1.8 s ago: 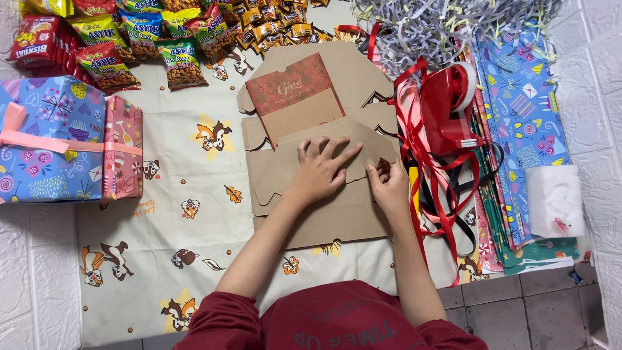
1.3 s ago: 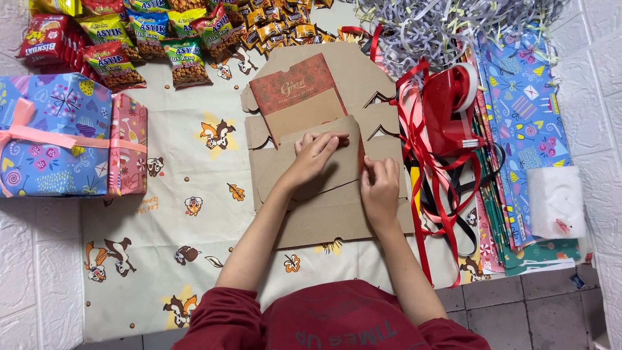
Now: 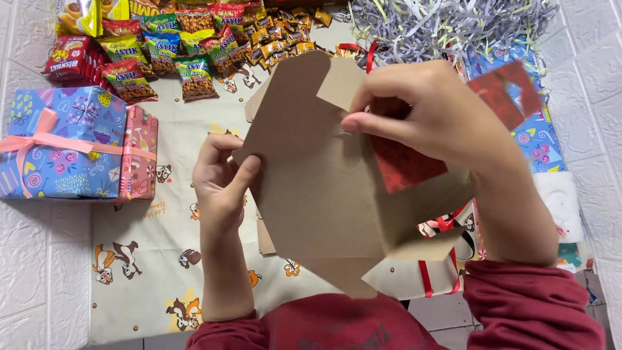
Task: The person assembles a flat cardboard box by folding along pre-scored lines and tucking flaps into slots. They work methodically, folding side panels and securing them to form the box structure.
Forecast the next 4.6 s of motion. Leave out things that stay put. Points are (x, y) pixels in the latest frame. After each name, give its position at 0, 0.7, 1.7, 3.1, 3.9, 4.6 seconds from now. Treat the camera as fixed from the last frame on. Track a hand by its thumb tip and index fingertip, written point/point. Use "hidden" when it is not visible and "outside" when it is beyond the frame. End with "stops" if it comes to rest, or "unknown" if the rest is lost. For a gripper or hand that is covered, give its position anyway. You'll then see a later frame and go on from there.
red patterned cardboard box blank: (374, 185) (376, 185) (375, 183) (375, 186) (398, 202) (400, 192)
left hand: (254, 156)/(241, 147) (322, 179)/(325, 163) (319, 187)/(315, 172) (314, 179)/(309, 151) (320, 191)/(319, 189) (323, 184)/(323, 186)
right hand: (345, 126)/(355, 126) (334, 140)/(332, 135) (331, 149)/(321, 143) (338, 148)/(341, 147) (351, 193)/(346, 181) (347, 176)/(351, 179)

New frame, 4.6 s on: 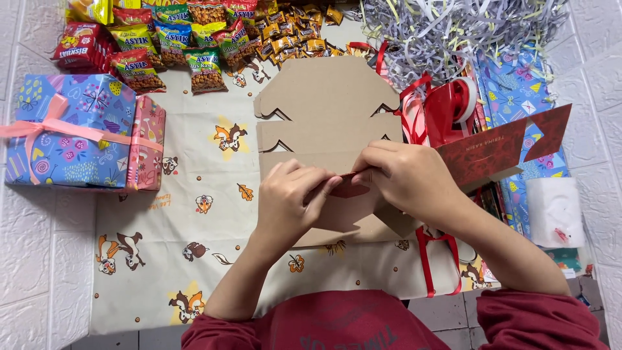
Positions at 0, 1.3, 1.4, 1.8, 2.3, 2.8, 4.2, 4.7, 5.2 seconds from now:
red patterned cardboard box blank: (413, 190) (397, 179) (398, 180) (396, 173) (398, 176) (402, 163) (370, 151) stops
left hand: (336, 179)/(335, 181) (315, 159)/(317, 163) (319, 159)/(321, 159) (325, 155)/(324, 152) (305, 153)/(302, 149) (312, 151)/(308, 150) (305, 209)/(300, 196) (300, 193)/(299, 192) (301, 193)/(299, 164)
right hand: (360, 172)/(364, 176) (347, 153)/(351, 154) (346, 153)/(351, 156) (338, 152)/(338, 151) (332, 142)/(335, 142) (311, 145)/(314, 146) (327, 200)/(318, 195) (323, 181)/(311, 176) (322, 205)/(308, 201)

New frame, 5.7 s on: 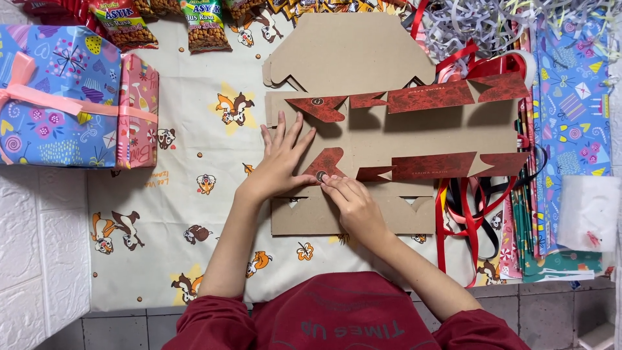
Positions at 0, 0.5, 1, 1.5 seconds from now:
left hand: (316, 182)/(314, 131) (314, 183)/(314, 129) (314, 180)/(313, 131) (310, 183)/(300, 129)
right hand: (339, 192)/(322, 186) (341, 210)/(318, 185) (372, 200)/(342, 186) (391, 207)/(352, 182)

